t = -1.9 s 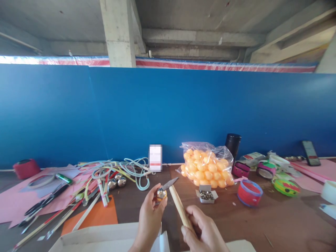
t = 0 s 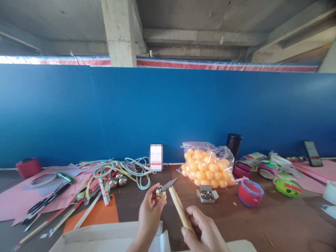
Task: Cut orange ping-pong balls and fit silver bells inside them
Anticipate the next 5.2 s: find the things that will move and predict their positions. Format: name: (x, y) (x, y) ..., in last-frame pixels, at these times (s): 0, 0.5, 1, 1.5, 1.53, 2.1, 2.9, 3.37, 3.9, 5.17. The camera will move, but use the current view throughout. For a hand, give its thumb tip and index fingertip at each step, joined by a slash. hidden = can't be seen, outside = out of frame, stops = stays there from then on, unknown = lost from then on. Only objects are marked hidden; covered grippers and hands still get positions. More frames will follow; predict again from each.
small hammer with wooden handle: (181, 210) (180, 211) (180, 211) (179, 212) (179, 212) (179, 213) (179, 213) (186, 210) (188, 215) (184, 220)
right hand: (184, 231)/(185, 224) (185, 233)/(184, 223) (185, 235)/(184, 224) (185, 235)/(184, 225) (185, 235)/(184, 225) (185, 235)/(184, 224) (185, 233)/(184, 225) (186, 218)/(188, 218) (187, 218)/(186, 220) (192, 214)/(189, 214)

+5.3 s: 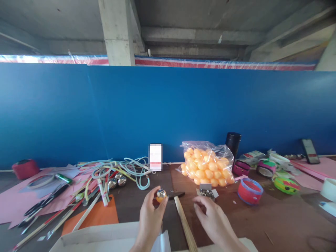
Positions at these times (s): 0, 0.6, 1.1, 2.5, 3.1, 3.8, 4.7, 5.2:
orange ball covered with silver studs: (161, 195) (162, 196) (162, 196) (163, 196) (163, 195) (165, 196) (170, 198) (178, 205)
small silver tack: hidden hidden hidden (202, 191) (199, 195) (196, 199) (189, 204) (186, 205)
left hand: (165, 196)/(160, 188) (166, 196)/(161, 188) (166, 197)/(161, 188) (166, 197)/(161, 188) (166, 198)/(161, 188) (170, 197)/(165, 188) (174, 202)/(170, 188) (181, 212)/(178, 194)
right hand: (198, 205)/(193, 203) (210, 196)/(207, 194) (209, 196)/(207, 195) (203, 192)/(203, 190) (200, 196)/(200, 192) (197, 197)/(197, 195) (191, 202)/(191, 204) (189, 205)/(188, 206)

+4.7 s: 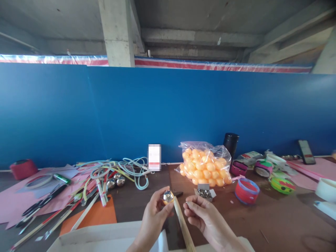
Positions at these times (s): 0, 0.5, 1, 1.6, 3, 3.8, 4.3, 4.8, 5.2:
orange ball covered with silver studs: (168, 197) (176, 204) (176, 207) stops
small silver tack: (186, 204) (183, 205) (181, 207) (181, 208) (182, 209) (182, 210) hidden hidden hidden
left hand: (172, 201)/(169, 188) (179, 212)/(176, 194) (182, 219)/(178, 199) stops
right hand: (189, 202)/(189, 203) (187, 204)/(186, 205) (184, 206)/(184, 209) (184, 207)/(185, 212) (184, 208)/(186, 214) stops

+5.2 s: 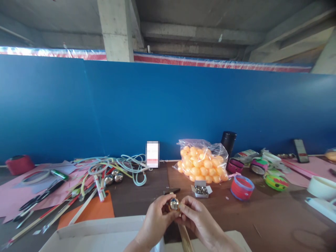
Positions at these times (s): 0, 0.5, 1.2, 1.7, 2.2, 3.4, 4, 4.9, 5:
small hammer with wooden handle: (182, 225) (182, 225) (182, 225) (182, 225) (179, 212) (174, 194) (171, 196) (172, 197) (174, 195)
orange ball covered with silver studs: (174, 204) (175, 202) (175, 205) (165, 193) (162, 193) (158, 189) stops
left hand: (178, 212)/(176, 196) (178, 209)/(177, 194) (180, 212)/(178, 195) (169, 199)/(166, 188) (167, 195)/(162, 186) (161, 189)/(157, 184) (161, 188)/(156, 183) stops
right hand: (181, 203)/(184, 209) (182, 201)/(181, 203) (180, 203)/(179, 205) (182, 205)/(184, 205) (183, 222)/(180, 217) (179, 216)/(174, 203) (179, 216)/(173, 202) (180, 215)/(174, 205) (180, 214)/(175, 202)

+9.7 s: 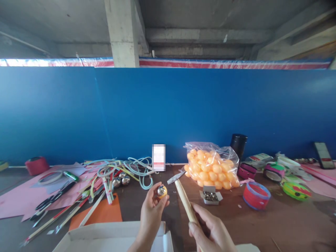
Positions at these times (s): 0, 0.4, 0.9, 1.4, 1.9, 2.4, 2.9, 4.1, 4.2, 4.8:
small hammer with wooden handle: (186, 204) (182, 208) (182, 208) (182, 208) (181, 209) (182, 209) (185, 206) (182, 209) (181, 209) (186, 204)
right hand: (190, 219)/(184, 205) (187, 227)/(179, 212) (187, 228)/(179, 215) (188, 228)/(179, 213) (187, 229)/(179, 216) (187, 230)/(179, 217) (189, 222)/(183, 208) (186, 229)/(179, 218) (186, 228)/(179, 216) (189, 221)/(183, 208)

